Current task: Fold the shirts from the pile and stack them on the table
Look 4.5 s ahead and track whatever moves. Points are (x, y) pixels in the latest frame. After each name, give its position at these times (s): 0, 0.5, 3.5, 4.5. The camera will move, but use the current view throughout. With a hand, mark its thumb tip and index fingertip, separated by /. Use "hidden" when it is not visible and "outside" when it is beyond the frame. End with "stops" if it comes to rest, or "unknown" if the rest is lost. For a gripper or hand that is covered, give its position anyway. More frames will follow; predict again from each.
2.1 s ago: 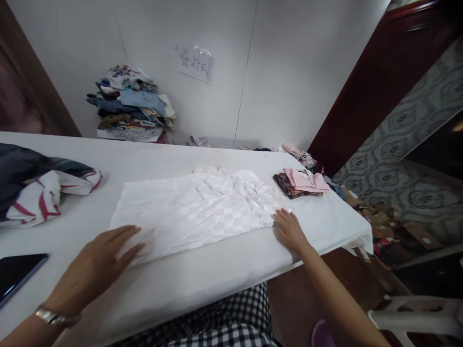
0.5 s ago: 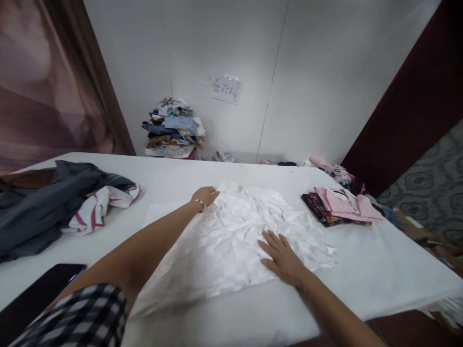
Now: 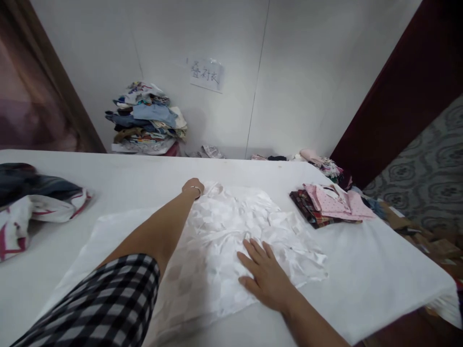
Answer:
white checkered shirt: (221, 251) (221, 249) (170, 294) (190, 275)
left hand: (206, 182)/(201, 181) (228, 147)/(225, 145) (98, 312)/(111, 305) (122, 251)/(121, 245)
right hand: (243, 281)/(237, 255) (253, 267)/(251, 241) (279, 163)/(254, 162) (276, 224)/(275, 219)

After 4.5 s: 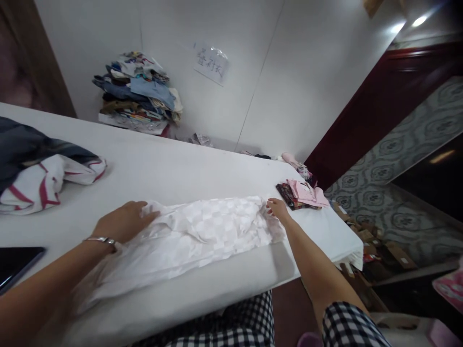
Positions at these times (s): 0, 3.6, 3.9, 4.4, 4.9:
white checkered shirt: (203, 236) (197, 234) (197, 234) (193, 234) hidden
right hand: (268, 203)/(267, 201) (270, 205)/(268, 201) (276, 200)/(273, 192) (261, 205)/(257, 201) (233, 222)/(231, 209)

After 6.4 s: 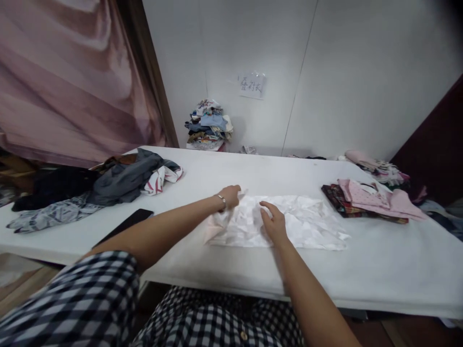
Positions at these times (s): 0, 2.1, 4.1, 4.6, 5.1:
white checkered shirt: (282, 222) (228, 219) (231, 220) (229, 219) (234, 219)
right hand: (263, 210)/(260, 204) (282, 243)/(276, 238) (290, 223)/(285, 212) (288, 232)/(281, 222) (239, 225)/(240, 207)

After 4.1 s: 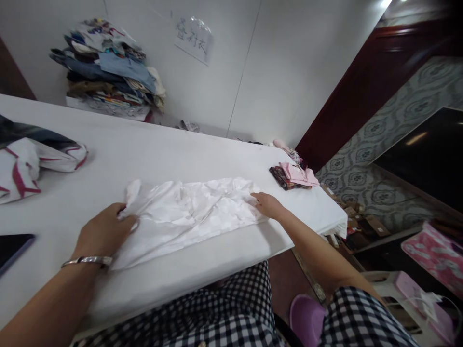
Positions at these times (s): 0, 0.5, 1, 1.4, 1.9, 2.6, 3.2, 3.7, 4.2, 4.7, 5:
white checkered shirt: (194, 214) (195, 213) (201, 212) (204, 210) (232, 205) (227, 206) (226, 211) (229, 208) (240, 165) (217, 211) (215, 212)
right hand: (257, 204)/(251, 195) (259, 211)/(251, 204) (220, 217)/(217, 197) (171, 228)/(175, 206) (227, 202)/(216, 197) (242, 212)/(242, 194) (254, 229)/(247, 229) (241, 213)/(239, 212) (258, 180)/(257, 177) (245, 234)/(239, 233) (247, 217)/(247, 203)

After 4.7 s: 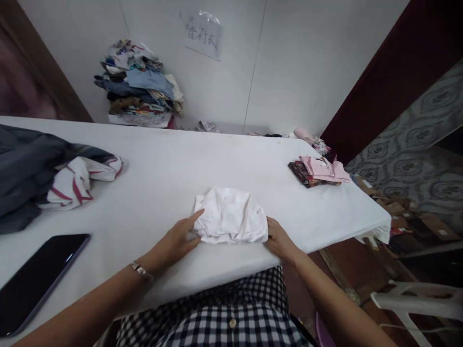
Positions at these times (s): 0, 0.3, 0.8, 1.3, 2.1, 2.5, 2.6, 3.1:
white checkered shirt: (230, 215) (229, 215) (231, 218) (229, 219) (228, 183) (226, 192) (229, 193) (227, 187)
left hand: (201, 239)/(202, 213) (199, 212)/(194, 203) (205, 223)/(203, 217) (215, 218)/(212, 213) (212, 191)/(210, 188) (210, 194)/(197, 182) (217, 201)/(209, 185) (222, 195)/(224, 194)
right hand: (259, 238)/(253, 239) (261, 221)/(261, 205) (261, 213)/(263, 201) (255, 220)/(259, 199) (252, 183)/(259, 164) (248, 190)/(253, 176) (249, 189)/(255, 177) (256, 200)/(253, 201)

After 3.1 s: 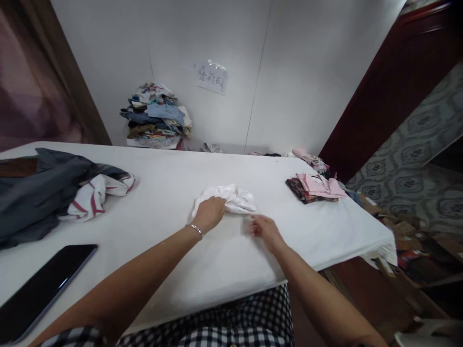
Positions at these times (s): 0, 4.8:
white checkered shirt: (226, 200) (323, 186)
left hand: (221, 208)/(224, 207) (125, 142)/(127, 145)
right hand: (253, 213)/(251, 214) (241, 237)/(244, 232)

